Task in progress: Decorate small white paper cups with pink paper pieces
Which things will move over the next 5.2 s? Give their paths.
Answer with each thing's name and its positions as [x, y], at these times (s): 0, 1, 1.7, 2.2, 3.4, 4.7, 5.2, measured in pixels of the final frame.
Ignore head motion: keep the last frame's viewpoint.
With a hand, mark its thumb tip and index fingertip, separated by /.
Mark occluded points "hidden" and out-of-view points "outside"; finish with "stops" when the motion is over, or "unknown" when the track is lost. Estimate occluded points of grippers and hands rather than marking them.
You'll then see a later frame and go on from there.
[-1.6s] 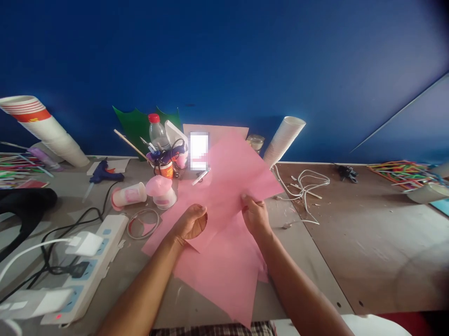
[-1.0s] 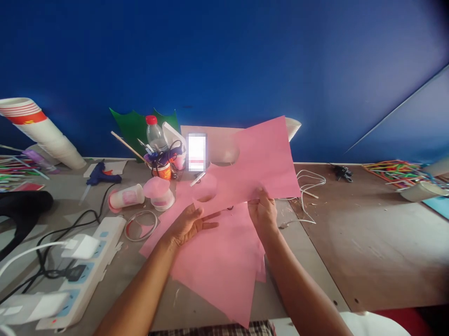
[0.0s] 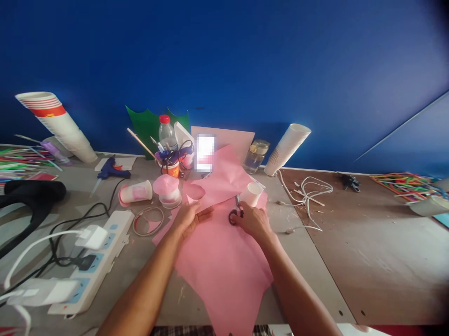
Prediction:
pink paper sheet with round cutouts: [222, 175] [219, 176] [220, 178] [220, 181] [223, 185] stops
black-handled scissors: [236, 212] [238, 206] [224, 214] [234, 219] [221, 215] stops
right hand: [235, 214]/[240, 212] [239, 205]/[240, 207] [228, 210]/[217, 214] [241, 223]/[229, 225] [223, 215]/[217, 219] stops

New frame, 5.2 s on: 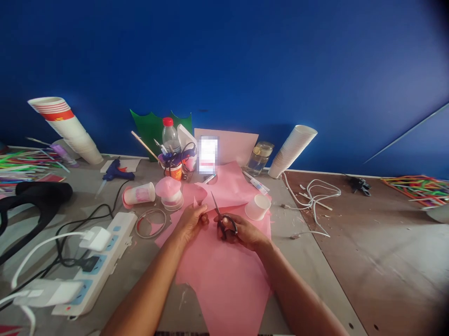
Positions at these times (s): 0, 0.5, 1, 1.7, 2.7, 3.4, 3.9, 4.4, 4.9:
black-handled scissors: [221, 218] [220, 219] [220, 219] [220, 219] [220, 220] [229, 212] [245, 201] [235, 206] [227, 212]
small pink paper scrap: hidden hidden hidden hidden hidden [191, 199] [216, 238] [220, 241] [220, 241]
left hand: [211, 206]/[202, 208] [211, 205]/[202, 207] [210, 205]/[201, 207] [210, 205]/[201, 205] [208, 204]/[199, 207] [204, 200]/[201, 195] [200, 201]/[218, 204] [214, 213]/[215, 200] [217, 214]/[219, 206]
right hand: [223, 216]/[217, 224] [221, 218]/[216, 226] [219, 220]/[217, 225] [217, 223]/[216, 224] [218, 226]/[217, 225] [230, 211]/[223, 214] [247, 201]/[237, 200] [230, 211]/[228, 207] [224, 217]/[222, 211]

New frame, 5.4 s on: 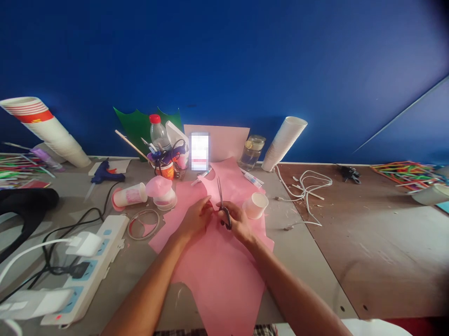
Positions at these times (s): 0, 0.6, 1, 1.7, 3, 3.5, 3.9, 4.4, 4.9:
pink paper sheet with round cutouts: [224, 185] [215, 189] [216, 189] [224, 206] [225, 208] [224, 209] [221, 205] [217, 198] [213, 213]
black-handled scissors: [222, 205] [238, 198] [231, 201] [224, 205] [224, 203] [230, 198] [235, 193] [238, 192] [254, 187]
left hand: [212, 209]/[213, 197] [193, 197]/[192, 192] [194, 200]/[194, 193] [199, 217]/[208, 207] [206, 218]/[210, 207] [209, 220]/[211, 221] [200, 208]/[207, 208] [189, 196]/[179, 181] [184, 190]/[179, 182]
right hand: [218, 213]/[217, 207] [234, 200]/[231, 196] [225, 206]/[225, 199] [223, 212]/[221, 208] [227, 209]/[227, 201] [234, 203]/[231, 199] [236, 197]/[236, 194] [239, 200]/[250, 178] [259, 197]/[253, 181]

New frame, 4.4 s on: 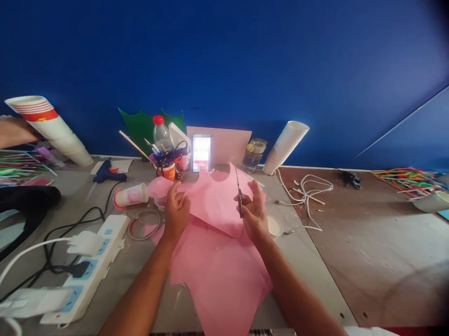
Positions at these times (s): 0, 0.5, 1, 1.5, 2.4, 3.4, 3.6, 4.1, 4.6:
pink paper sheet with round cutouts: [217, 201] [213, 215] [205, 229] [218, 249] [211, 242] [205, 243] [208, 244] stops
black-handled scissors: [239, 195] [255, 191] [258, 193] [237, 204] [237, 206] [239, 218] [238, 218] [233, 216] [232, 217]
left hand: [190, 197]/[180, 183] [185, 192]/[180, 183] [190, 198]/[200, 196] [202, 204]/[200, 192] [196, 201]/[194, 194] [194, 197]/[193, 191] [197, 200]/[196, 193] stops
right hand: [240, 204]/[251, 181] [260, 202]/[255, 185] [256, 200]/[248, 187] [233, 202]/[227, 208] [233, 211]/[230, 204] [240, 229]/[230, 221] [238, 228]/[229, 219] [231, 228]/[223, 221] [230, 227]/[223, 219]

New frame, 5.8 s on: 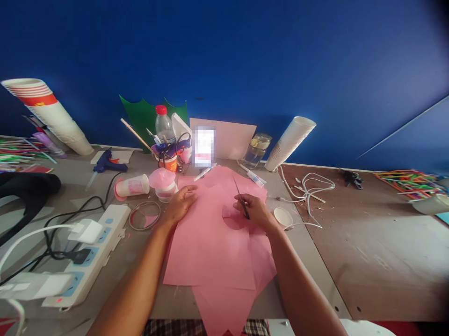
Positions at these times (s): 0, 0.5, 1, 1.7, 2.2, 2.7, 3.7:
pink paper sheet with round cutouts: [210, 238] [210, 241] [210, 244] [210, 242] [212, 240] [217, 206] [220, 183]
black-handled scissors: [241, 200] [231, 206] [230, 194] [233, 199] [230, 197] [230, 191] [232, 180]
left hand: [199, 194]/[198, 188] [200, 201]/[204, 191] [200, 199]/[203, 190] [200, 198]/[201, 191] [202, 198]/[202, 190] [188, 186]/[184, 180] [197, 190]/[189, 176]
right hand: [233, 204]/[234, 199] [227, 210]/[225, 200] [231, 207]/[228, 195] [236, 207]/[236, 194] [237, 199]/[237, 191] [252, 192]/[252, 183] [225, 216]/[217, 211]

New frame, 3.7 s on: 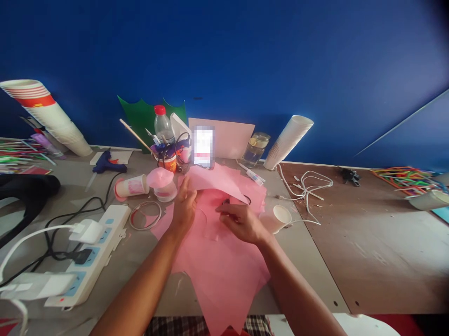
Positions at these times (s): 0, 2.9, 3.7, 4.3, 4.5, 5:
pink paper sheet with round cutouts: [219, 182] [246, 204] [235, 216] stops
small white paper cup: [278, 218] [278, 218] [278, 218] [293, 198] [240, 211] [210, 228]
left hand: [196, 189]/[189, 176] [218, 215]/[213, 225] [215, 225]/[221, 208] [217, 232]/[222, 207] [211, 213]/[217, 207] [207, 209]/[212, 208]
right hand: [225, 214]/[217, 210] [276, 189]/[256, 189] [286, 194]/[286, 184] [289, 199]/[306, 179] [251, 210]/[257, 187] [212, 237]/[213, 206]

